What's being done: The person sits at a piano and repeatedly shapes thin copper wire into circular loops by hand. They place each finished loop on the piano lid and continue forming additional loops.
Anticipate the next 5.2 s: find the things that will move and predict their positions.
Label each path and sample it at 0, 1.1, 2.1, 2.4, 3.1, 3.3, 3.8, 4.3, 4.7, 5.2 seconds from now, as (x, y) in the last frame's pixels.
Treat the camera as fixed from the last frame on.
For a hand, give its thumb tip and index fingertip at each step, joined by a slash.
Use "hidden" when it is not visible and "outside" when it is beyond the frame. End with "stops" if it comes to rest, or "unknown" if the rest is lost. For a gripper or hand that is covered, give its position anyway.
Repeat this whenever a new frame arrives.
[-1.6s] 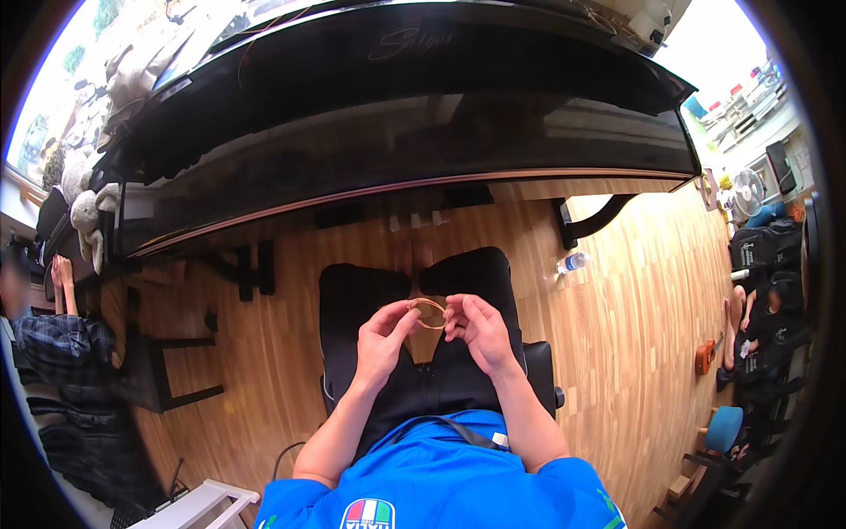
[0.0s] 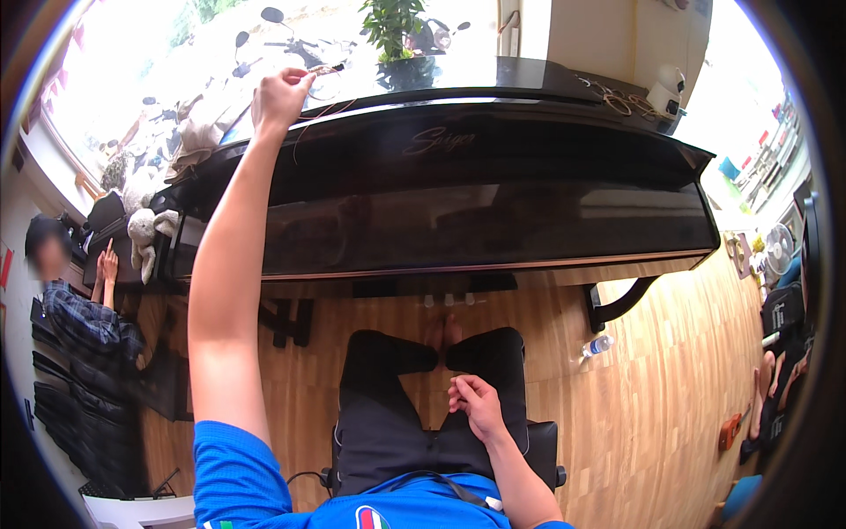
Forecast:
thin copper wire: hidden hidden hidden hidden hidden hidden (456, 361) (441, 370) (450, 400) (453, 375)
left hand: (312, 76)/(304, 75) (447, 234)/(451, 214) (404, 356)/(401, 351) (403, 354)/(400, 349) (410, 338)/(406, 334) (423, 315)/(424, 314) (428, 375)/(432, 377) (350, 381)/(350, 374) (365, 421)/(355, 364) (441, 378)/(442, 370)
right hand: (461, 382)/(452, 382) (462, 377)/(453, 378) (434, 385)/(423, 388) (435, 383)/(424, 385) (434, 385)/(422, 388) (435, 384)/(426, 385) (472, 364)/(456, 360) (536, 352)/(522, 344) (522, 356)/(506, 352) (497, 375)/(498, 376)

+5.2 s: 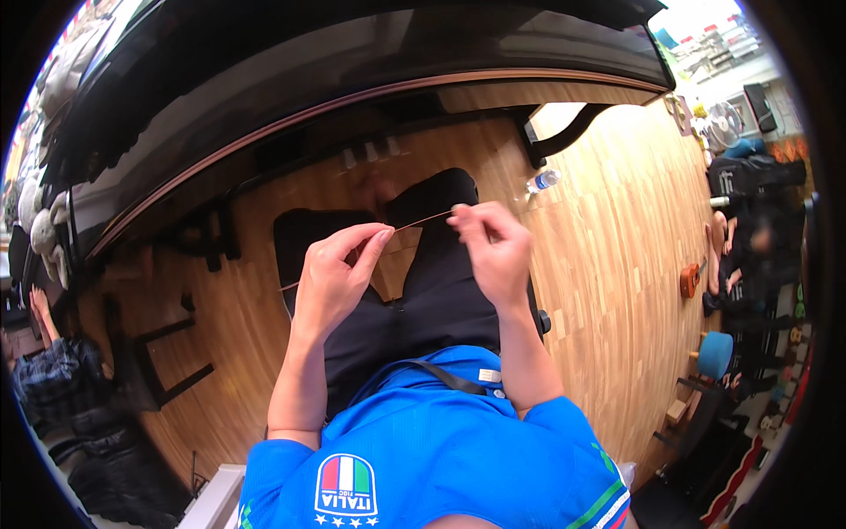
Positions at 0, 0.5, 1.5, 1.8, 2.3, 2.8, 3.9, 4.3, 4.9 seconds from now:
thin copper wire: (400, 227) (404, 264) (403, 245) (398, 287) (421, 240) (388, 272) (394, 267) (395, 267) (384, 246)
left hand: (386, 235)/(385, 225) (385, 263)/(389, 251) (387, 274)/(386, 264) (384, 282)/(389, 269) (405, 259)/(407, 246) (369, 267)/(373, 251) (382, 261)/(394, 262) (383, 260)/(390, 253) (359, 236)/(368, 228)
right hand: (455, 216)/(455, 216) (418, 250)/(428, 281) (404, 254)/(396, 248) (418, 306)/(396, 318) (483, 224)/(461, 193) (410, 279)/(392, 294) (463, 217)/(422, 280) (410, 285)/(413, 279) (430, 218)/(436, 188)

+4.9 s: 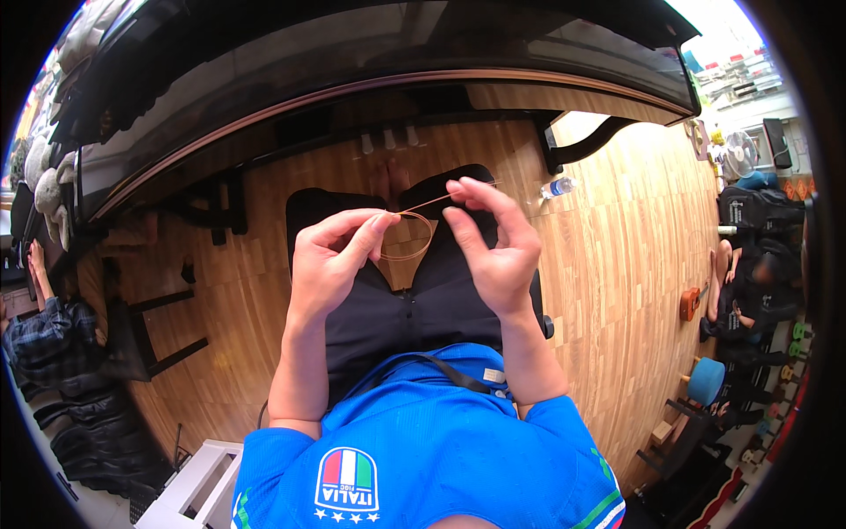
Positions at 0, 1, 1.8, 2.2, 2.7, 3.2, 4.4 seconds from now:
thin copper wire: (407, 233) (423, 257) (418, 251) (427, 244) (412, 227) (419, 232) (414, 225)
left hand: (383, 220)/(392, 213) (400, 240)/(413, 239) (383, 221)/(404, 228) (401, 223)/(420, 227) (375, 212)/(396, 207) (391, 214)/(409, 213) (380, 211)/(402, 207)
right hand: (458, 210)/(467, 180) (427, 277)/(416, 266) (448, 234)/(419, 234) (444, 268)/(428, 256) (490, 201)/(479, 185) (443, 254)/(422, 244) (443, 217)/(424, 222)

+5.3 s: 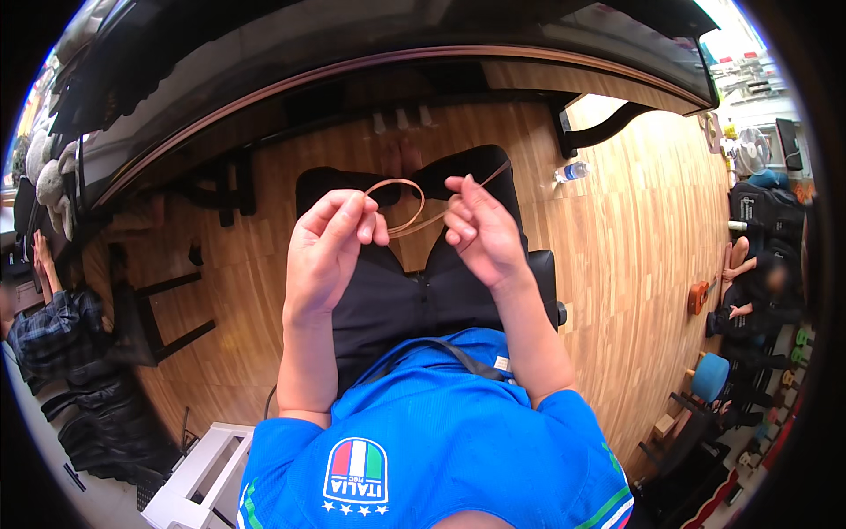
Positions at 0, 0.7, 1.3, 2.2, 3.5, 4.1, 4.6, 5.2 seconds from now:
thin copper wire: (398, 209) (423, 196) (415, 185) (398, 182) (413, 209) (429, 225) (422, 217) (424, 228)
left hand: (349, 202)/(372, 207) (397, 204)/(401, 203) (378, 195)/(405, 194) (354, 183)/(375, 179) (374, 190)/(391, 190) (413, 210)/(419, 215) (398, 203)/(405, 205) (407, 210)/(415, 211)
right hand: (474, 179)/(447, 183) (449, 208)/(449, 181) (417, 228)/(414, 212) (417, 235)/(413, 219) (493, 188)/(475, 177) (440, 216)/(444, 175) (520, 172)/(510, 153) (462, 205)/(447, 205)

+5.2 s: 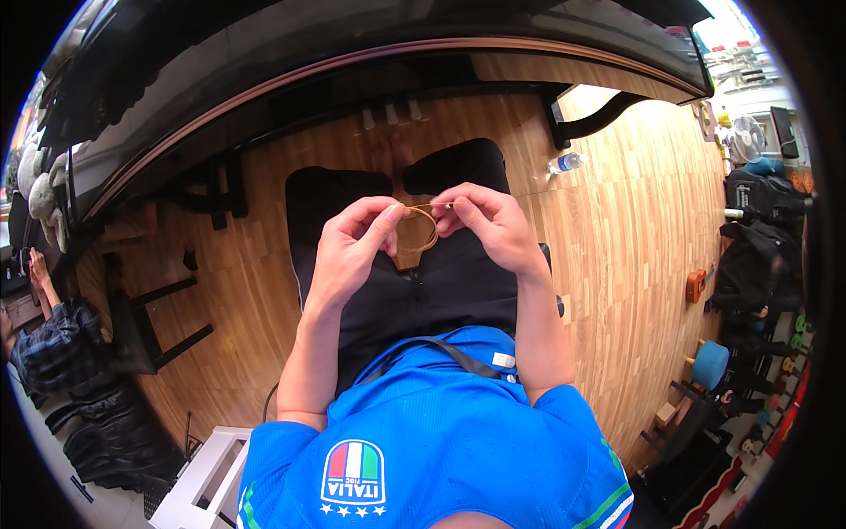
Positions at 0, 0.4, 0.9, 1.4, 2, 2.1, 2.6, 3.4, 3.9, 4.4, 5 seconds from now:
thin copper wire: (414, 227) (414, 226) (409, 223) (414, 223) (410, 223) (411, 232) (410, 241) (408, 228) (420, 252) (416, 257) (415, 245)
left hand: (396, 210)/(404, 211) (388, 209)/(399, 209) (385, 205)/(394, 208) (396, 209)/(401, 212) (383, 206)/(392, 208) (385, 209)/(394, 208) (394, 213)/(401, 210) (391, 210)/(395, 212) (408, 232)/(415, 228) (417, 243)/(419, 235) (408, 226)/(411, 222)
right hand: (452, 203)/(437, 203) (453, 194)/(442, 189) (440, 205)/(429, 189) (426, 209)/(423, 183) (508, 163)/(500, 145) (484, 173)/(479, 154) (438, 226)/(419, 210) (505, 166)/(489, 152) (451, 181)/(443, 171) (440, 206)/(430, 206) (422, 246)/(424, 227)

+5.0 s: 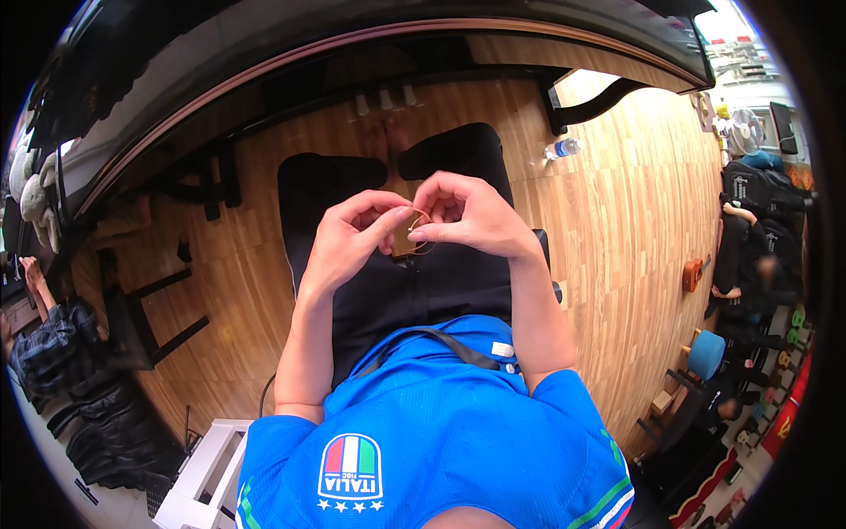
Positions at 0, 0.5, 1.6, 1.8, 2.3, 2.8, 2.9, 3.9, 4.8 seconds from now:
thin copper wire: (411, 231) (407, 229) (402, 242) (406, 242) (410, 224) (400, 220) (401, 220) (407, 194) (402, 207)
left hand: (403, 211)/(407, 207) (400, 204)/(401, 205) (401, 208)/(406, 205) (406, 204)/(401, 206) (384, 192)/(394, 191) (375, 187)/(395, 190) (376, 186)/(397, 191) (398, 205)/(401, 175) (367, 189)/(389, 173)
right hand: (418, 232)/(420, 212) (437, 182)/(431, 172) (426, 219)/(418, 222) (422, 212)/(420, 204) (417, 204)/(406, 184) (411, 208)/(404, 184) (412, 205)/(405, 181) (424, 188)/(416, 178) (424, 190)/(412, 180)

